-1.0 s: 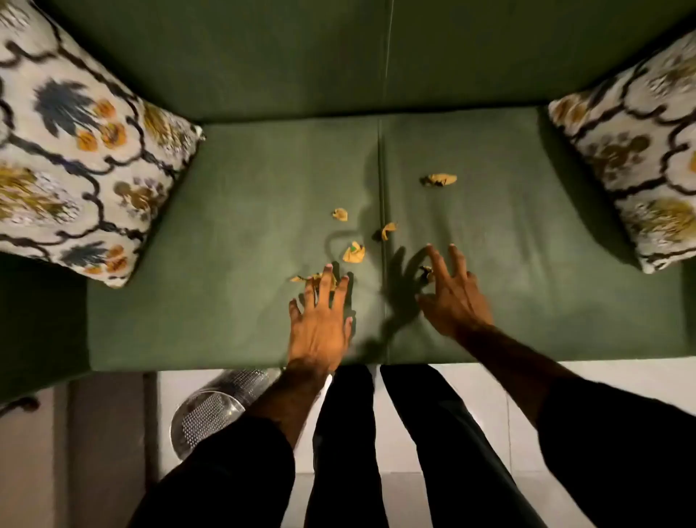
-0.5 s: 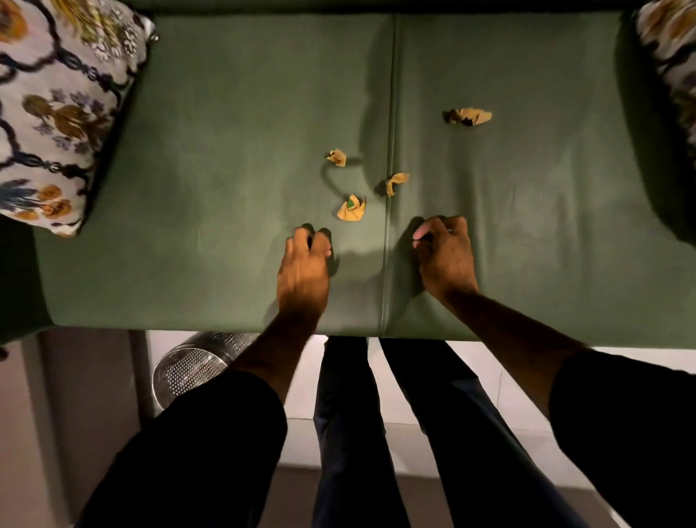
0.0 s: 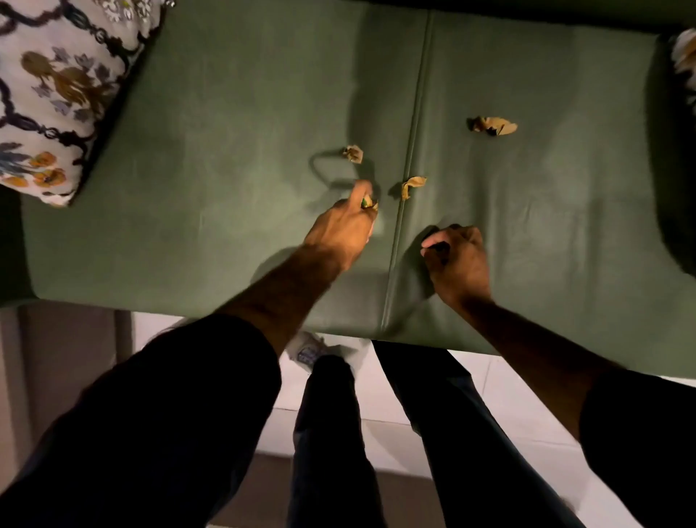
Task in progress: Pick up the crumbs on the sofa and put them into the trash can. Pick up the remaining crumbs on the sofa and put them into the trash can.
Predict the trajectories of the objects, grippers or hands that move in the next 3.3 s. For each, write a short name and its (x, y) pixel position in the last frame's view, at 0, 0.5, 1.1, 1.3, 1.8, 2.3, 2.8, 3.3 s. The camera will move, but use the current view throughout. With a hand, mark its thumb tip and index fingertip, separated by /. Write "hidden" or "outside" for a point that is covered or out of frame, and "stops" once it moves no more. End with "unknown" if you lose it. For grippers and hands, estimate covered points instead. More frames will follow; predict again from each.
dark yellowish crumb: (440, 250) (333, 326) hidden hidden hidden hidden hidden hidden
broad yellow crumb: (369, 201) (269, 309) hidden hidden hidden hidden hidden hidden
large yellow-brown crumb: (495, 126) (495, 126) (495, 126) (495, 126) (495, 126) (495, 126) (373, 226) hidden
left hand: (365, 218)/(376, 207) (269, 328)/(275, 320) (169, 399)/(159, 377) (170, 394)/(169, 370) (343, 207)/(356, 187) (364, 165)/(369, 161) (312, 286)/(324, 282) (154, 402)/(162, 389)
right hand: (430, 249)/(426, 245) (321, 324)/(313, 324) (161, 410)/(171, 367) (209, 380)/(205, 353) (385, 206)/(412, 157) (473, 152)/(474, 141) (376, 253)/(378, 245) (177, 396)/(178, 385)

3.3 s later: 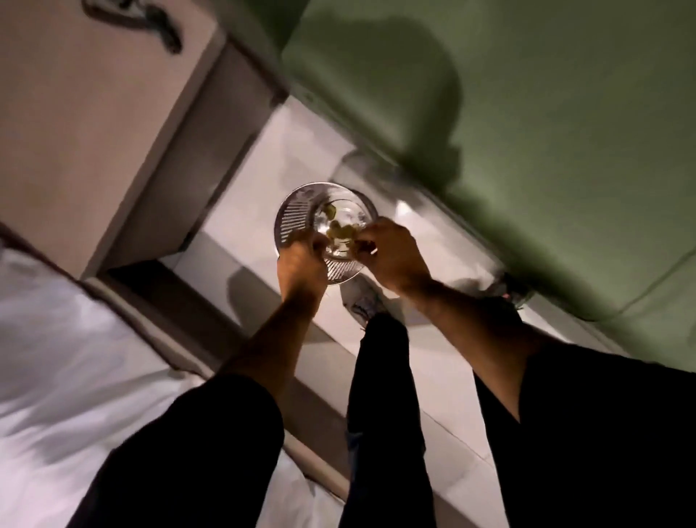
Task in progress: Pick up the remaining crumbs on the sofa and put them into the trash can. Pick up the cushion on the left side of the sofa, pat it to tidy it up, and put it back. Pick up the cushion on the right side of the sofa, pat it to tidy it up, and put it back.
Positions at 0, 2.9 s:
left hand: (316, 246)/(324, 239) outside
right hand: (351, 253)/(351, 244) outside

